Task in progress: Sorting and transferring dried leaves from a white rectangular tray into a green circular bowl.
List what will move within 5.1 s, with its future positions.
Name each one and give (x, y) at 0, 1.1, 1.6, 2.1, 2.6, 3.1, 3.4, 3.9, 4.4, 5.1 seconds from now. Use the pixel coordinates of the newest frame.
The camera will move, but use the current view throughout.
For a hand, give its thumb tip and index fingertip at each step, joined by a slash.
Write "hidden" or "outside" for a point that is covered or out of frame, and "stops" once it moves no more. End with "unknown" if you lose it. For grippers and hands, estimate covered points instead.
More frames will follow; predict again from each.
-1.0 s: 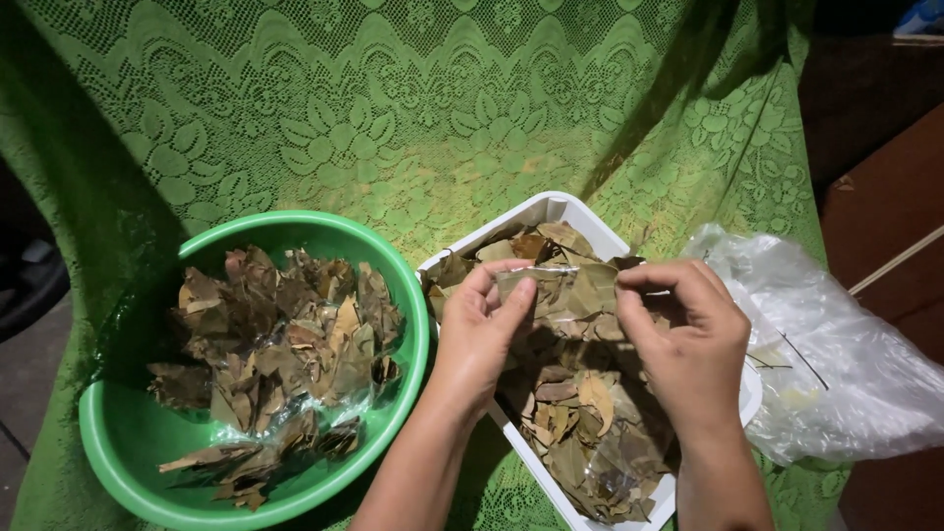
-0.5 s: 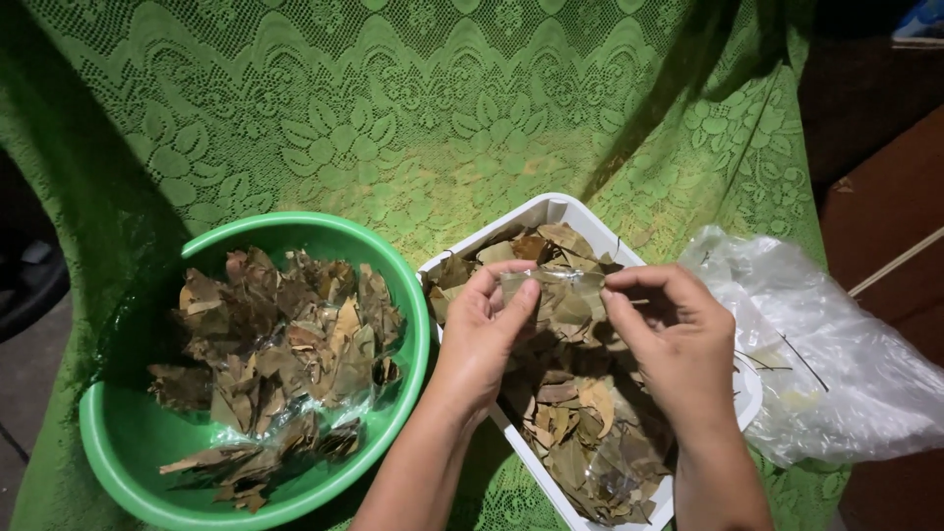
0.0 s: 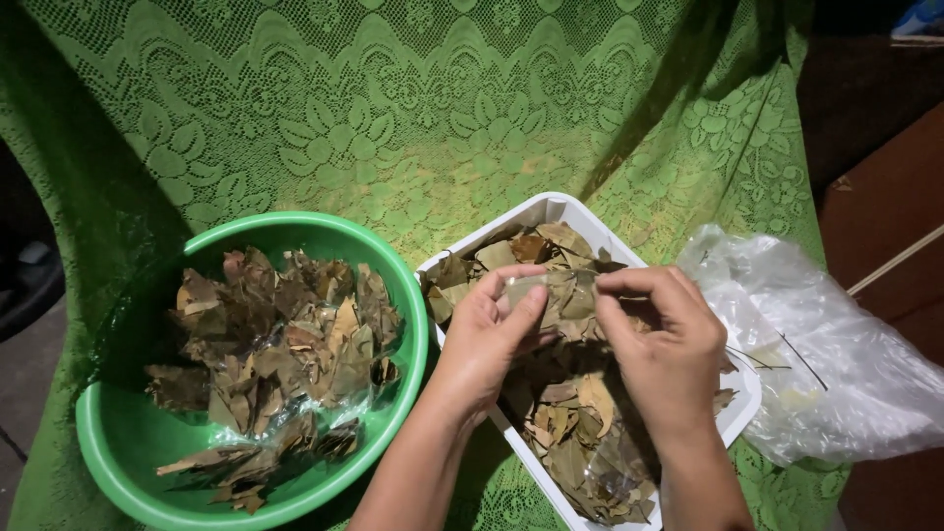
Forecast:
small clear plastic packet of dried leaves: (533, 289) (532, 300) (517, 296) (530, 294) (533, 296) (529, 300) (502, 284) (494, 276) (511, 287) (518, 292)
left hand: (545, 290)/(544, 271) (567, 314)/(546, 275) (555, 299)/(541, 276) (558, 308)/(544, 275) (559, 306)/(546, 274) (558, 308)/(543, 276) (528, 284)/(518, 260) (519, 276)/(510, 249) (535, 301)/(527, 265) (541, 306)/(534, 269)
right hand: (606, 296)/(604, 291) (588, 312)/(592, 277) (564, 308)/(598, 270) (577, 301)/(588, 278) (579, 302)/(610, 273) (576, 311)/(585, 279) (598, 304)/(595, 275) (555, 375)/(550, 349) (628, 315)/(596, 274) (658, 305)/(622, 301)

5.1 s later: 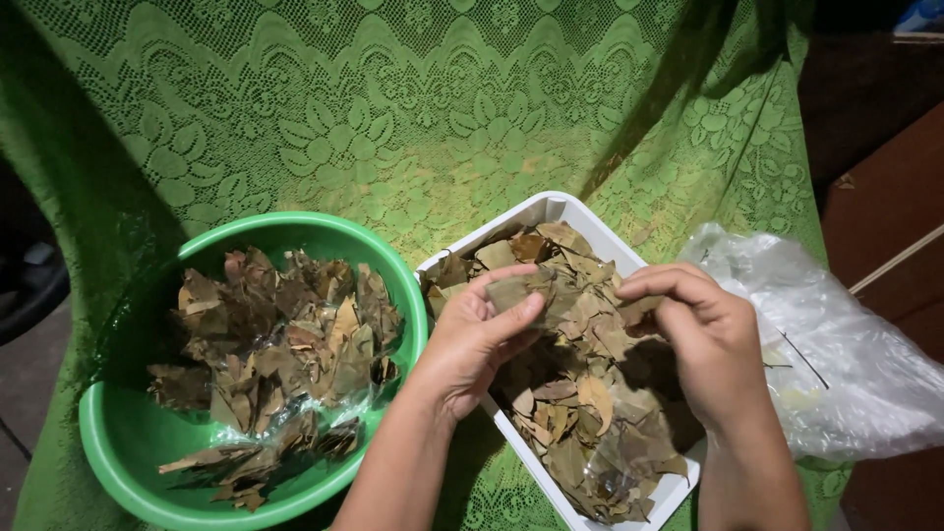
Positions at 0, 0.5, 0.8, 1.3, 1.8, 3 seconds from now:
small clear plastic packet of dried leaves: (519, 292) (529, 299) (530, 299) (529, 302) (532, 311) (530, 310)
dried bay leaf piece: (636, 307) (628, 287) (602, 298) (594, 317) (584, 312) (569, 309)
left hand: (542, 306)/(535, 269) (554, 318)/(547, 282) (551, 315)/(544, 285) (553, 323)/(551, 291) (557, 334)/(560, 298) (557, 326)/(560, 296)
right hand: (659, 305)/(623, 301) (623, 309)/(631, 275) (611, 313)/(605, 294) (614, 325)/(611, 321) (610, 327)/(608, 316) (583, 330)/(577, 304)

